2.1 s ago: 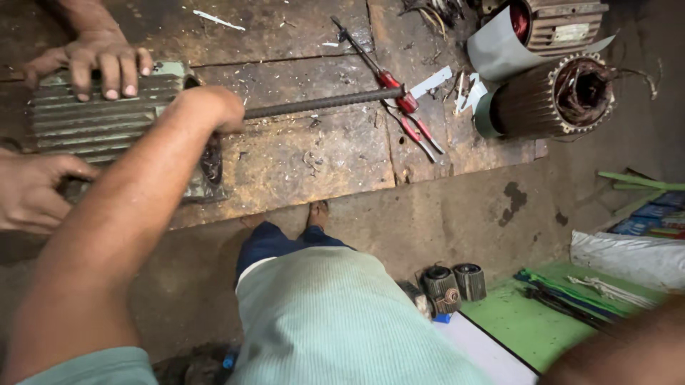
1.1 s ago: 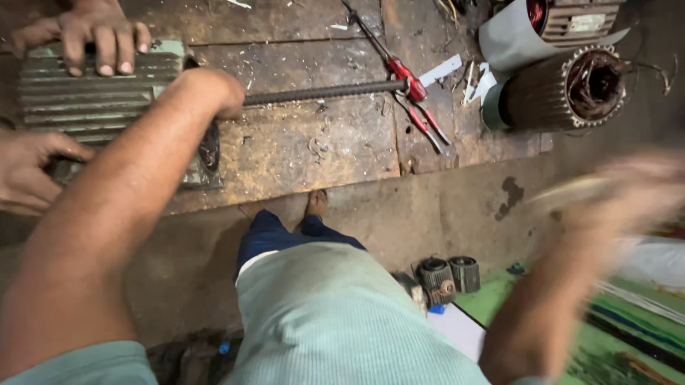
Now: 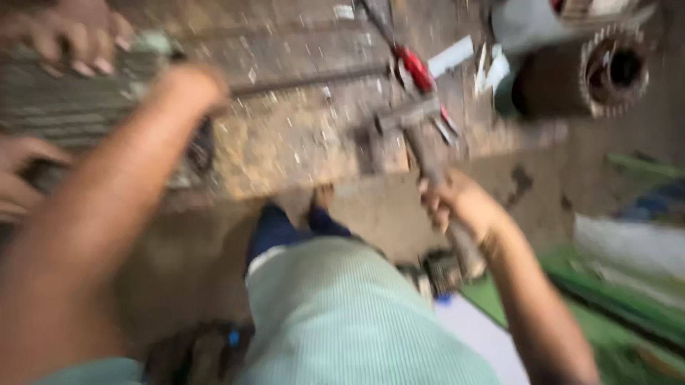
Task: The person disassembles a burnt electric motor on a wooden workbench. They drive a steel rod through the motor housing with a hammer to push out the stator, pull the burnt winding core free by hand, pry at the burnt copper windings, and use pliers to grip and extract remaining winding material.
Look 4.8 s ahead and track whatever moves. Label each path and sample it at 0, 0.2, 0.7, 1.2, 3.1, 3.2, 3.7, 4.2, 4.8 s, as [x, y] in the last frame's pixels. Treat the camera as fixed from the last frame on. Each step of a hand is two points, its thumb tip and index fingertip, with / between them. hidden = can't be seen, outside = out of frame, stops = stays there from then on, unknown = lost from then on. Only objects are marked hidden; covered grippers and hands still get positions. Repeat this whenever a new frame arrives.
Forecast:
wooden-handled hammer: [430, 166] [448, 188] [391, 183] [338, 178] [655, 322] [671, 319] [390, 193] [584, 245] [466, 222]
ribbed steel rod: [294, 83] [298, 86] [300, 85] [314, 87] [285, 103] [285, 103] [285, 103] [285, 103] [281, 126]
left hand: [232, 108]/[218, 103] [240, 104]/[225, 99] [244, 103]/[230, 98] [266, 94]/[252, 87] outside outside outside/[29, 132] [128, 116]/[63, 51] [335, 123]/[334, 125]
right hand: [432, 193]/[432, 188] [453, 205]/[452, 204] unknown

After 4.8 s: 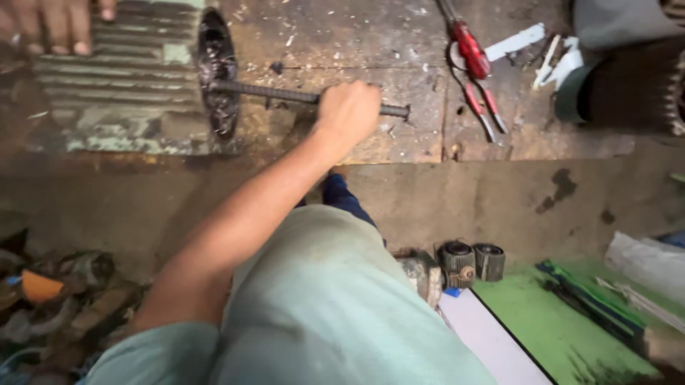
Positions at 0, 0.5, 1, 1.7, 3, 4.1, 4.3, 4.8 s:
wooden-handled hammer: [490, 228] [414, 201] [589, 242] [517, 202] [396, 118] [399, 194] [421, 188] [415, 149]
ribbed steel rod: [312, 98] [316, 95] [328, 100] [326, 98] [337, 80] [312, 89] [324, 92] [291, 114]
left hand: [368, 103]/[367, 104] [367, 96]/[366, 100] [377, 102]/[376, 107] [376, 112]/[385, 96] [356, 92]/[357, 87] [343, 99]/[342, 100] [350, 95]/[349, 97] [294, 172]/[290, 159]

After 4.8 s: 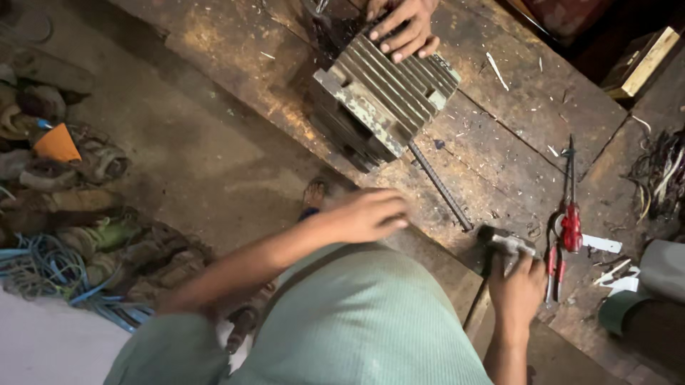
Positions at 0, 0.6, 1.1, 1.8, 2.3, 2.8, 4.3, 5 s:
ribbed steel rod: [439, 186] [449, 195] [530, 256] [495, 258] [496, 233] [457, 217] [448, 213] [443, 209]
burnt dark winding piece: hidden hidden hidden hidden outside [379, 8] [327, 76] [353, 72]
left hand: [407, 226]/[409, 214] [317, 215]/[314, 206] [372, 143]/[364, 89] [270, 86]/[268, 64] [331, 26]/[353, 9] [327, 49]/[332, 36] [307, 87]/[294, 76] [330, 67]/[328, 68]
right hand: [494, 256]/[519, 250] [442, 204]/[455, 205] [533, 298]/[553, 310] [519, 319]/[534, 330] [518, 267]/[536, 270] [478, 248]/[492, 238] [464, 241]/[479, 236] [463, 240]/[478, 234]

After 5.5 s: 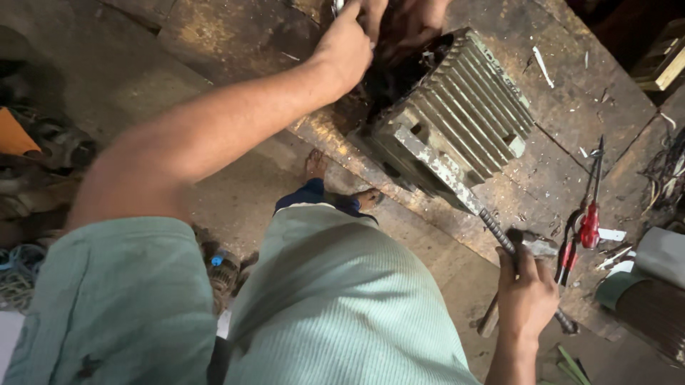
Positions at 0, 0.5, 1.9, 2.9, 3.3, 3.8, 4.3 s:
ribbed steel rod: [501, 237] [495, 236] [471, 211] [470, 203] stops
burnt dark winding piece: [383, 48] [373, 76] [356, 63] [364, 71] [376, 69] [377, 48] [360, 51]
left hand: [356, 61]/[358, 46] [344, 112]/[344, 97] [363, 45]/[350, 59] [340, 128]/[356, 76] [343, 107]/[338, 101] [392, 35]/[376, 36] [369, 23]/[351, 20]
right hand: [502, 250]/[519, 245] [493, 247]/[508, 238] [474, 217]/[486, 216] [469, 210]/[482, 212] stops

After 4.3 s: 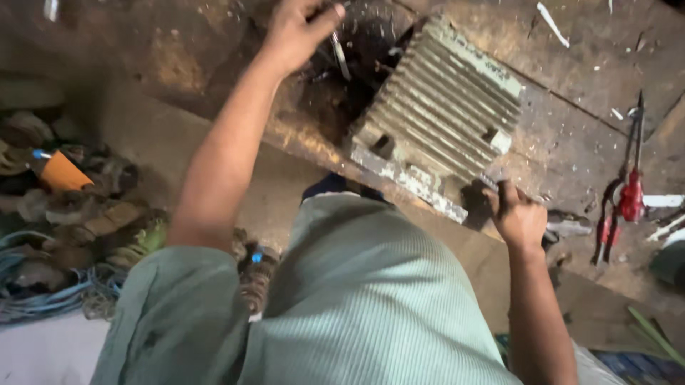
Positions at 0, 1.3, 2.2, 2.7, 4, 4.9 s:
wooden-handled hammer: [552, 241] [552, 241] [552, 241] [517, 239] [527, 232] [527, 231]
ribbed steel rod: [489, 183] [492, 180] [482, 176] [479, 168] [472, 135] [476, 121]
left hand: [341, 14]/[324, 13] [313, 26]/[324, 38] outside [528, 237]/[534, 228] [519, 197]/[528, 185] [525, 171]/[529, 166]
right hand: [487, 190]/[503, 188] [488, 187]/[502, 182] [544, 244]/[570, 243] [499, 257]/[497, 253] [511, 249]/[507, 236] [523, 237]/[517, 230]

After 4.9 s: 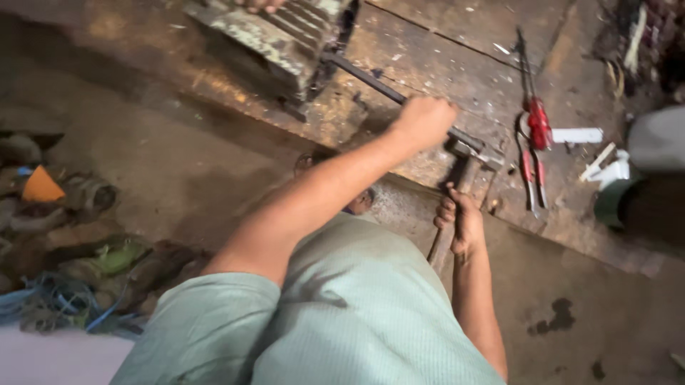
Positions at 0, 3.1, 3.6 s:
wooden-handled hammer: [459, 188] hidden [422, 248]
ribbed steel rod: [405, 101] [386, 108] [386, 105]
left hand: [441, 123]/[443, 118] [419, 120]/[416, 124] [413, 114]/[412, 116]

